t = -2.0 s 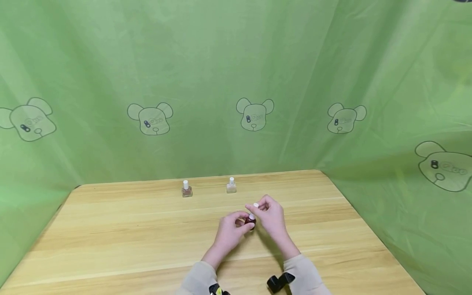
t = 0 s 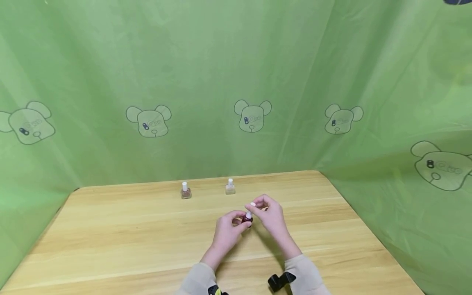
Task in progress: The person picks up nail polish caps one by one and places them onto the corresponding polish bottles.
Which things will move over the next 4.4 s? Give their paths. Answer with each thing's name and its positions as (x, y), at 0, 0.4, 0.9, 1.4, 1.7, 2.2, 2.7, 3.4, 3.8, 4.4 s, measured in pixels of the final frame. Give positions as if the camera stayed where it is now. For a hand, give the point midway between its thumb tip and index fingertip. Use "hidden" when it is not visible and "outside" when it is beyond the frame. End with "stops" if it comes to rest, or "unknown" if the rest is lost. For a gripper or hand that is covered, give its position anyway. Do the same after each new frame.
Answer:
dark red nail polish bottle: (247, 220) (247, 215) (257, 203) (266, 192) (268, 190) stops
white nail polish cap: (251, 210) (250, 205) (259, 194) (268, 185) (269, 182) (270, 180) stops
left hand: (260, 217) (261, 212) (271, 201) (279, 191) (281, 188) (281, 187) (284, 187) (283, 186) (282, 184) (278, 181)
right hand: (261, 203) (273, 195) (304, 186) (331, 185) (345, 189) (360, 199) (361, 204) (360, 205) (357, 202) (348, 193)

